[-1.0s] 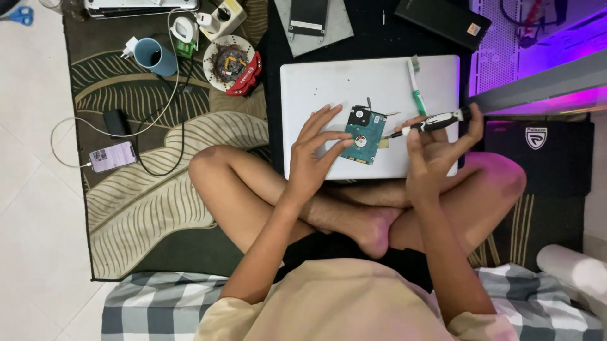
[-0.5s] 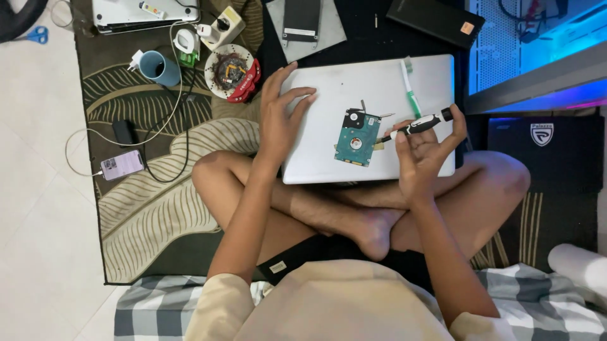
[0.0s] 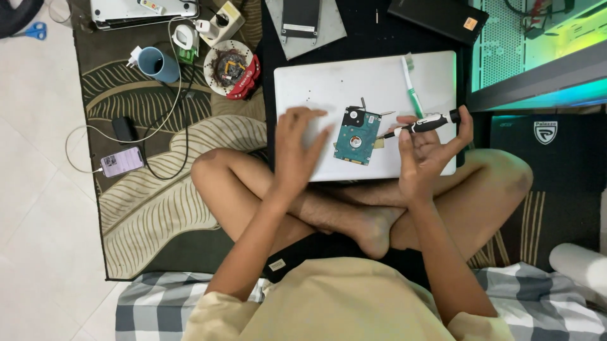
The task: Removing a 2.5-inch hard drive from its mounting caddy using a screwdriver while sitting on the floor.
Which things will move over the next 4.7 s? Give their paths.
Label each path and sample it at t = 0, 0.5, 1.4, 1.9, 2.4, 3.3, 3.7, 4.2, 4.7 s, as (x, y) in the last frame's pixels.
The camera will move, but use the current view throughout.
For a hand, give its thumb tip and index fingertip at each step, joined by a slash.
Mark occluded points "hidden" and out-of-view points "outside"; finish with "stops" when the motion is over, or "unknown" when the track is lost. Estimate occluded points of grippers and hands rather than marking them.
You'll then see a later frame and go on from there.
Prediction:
black and white screwdriver: (427, 124) (429, 125) (390, 110) (369, 126) stops
left hand: (331, 129)/(326, 115) (367, 160)/(345, 141) (371, 161)/(352, 108) (368, 160)/(351, 109) (368, 160)/(351, 109) (361, 133)/(369, 121) (365, 138)/(373, 125) (369, 144)/(373, 123) (367, 141)/(368, 127)
right hand: (404, 132)/(461, 113) (402, 128)/(470, 114) (370, 120)/(413, 91) (354, 130)/(375, 110) (357, 130)/(377, 111) (364, 140)/(375, 116) (362, 141)/(371, 121) (363, 145)/(369, 124) (360, 148)/(364, 126)

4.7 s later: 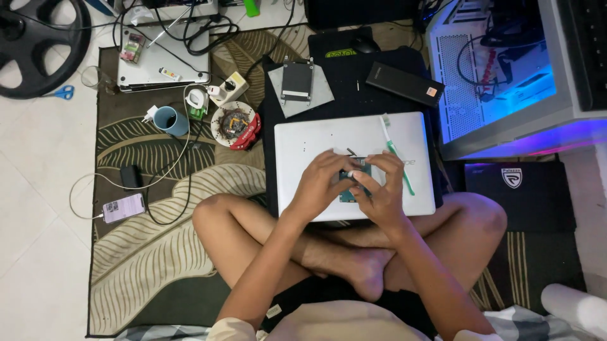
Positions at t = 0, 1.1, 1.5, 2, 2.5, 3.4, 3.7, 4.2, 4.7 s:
black and white screwdriver: (358, 170) (360, 169) (360, 170) (360, 165) (368, 162) (380, 156) (381, 153) stops
left hand: (356, 184)/(355, 171) (359, 183)/(351, 171) (359, 186)/(362, 160) (360, 183)/(355, 167) (344, 193)/(336, 178) (345, 182)/(344, 179) (345, 183)/(344, 182) (345, 185)/(344, 184) (337, 182)/(338, 182)
right hand: (350, 189)/(352, 171) (361, 189)/(359, 163) (362, 188)/(361, 160) (358, 184)/(360, 160) (361, 171)/(381, 149) (367, 162)/(402, 136) (371, 161)/(402, 135) (373, 160)/(402, 134) (377, 158)/(410, 132)

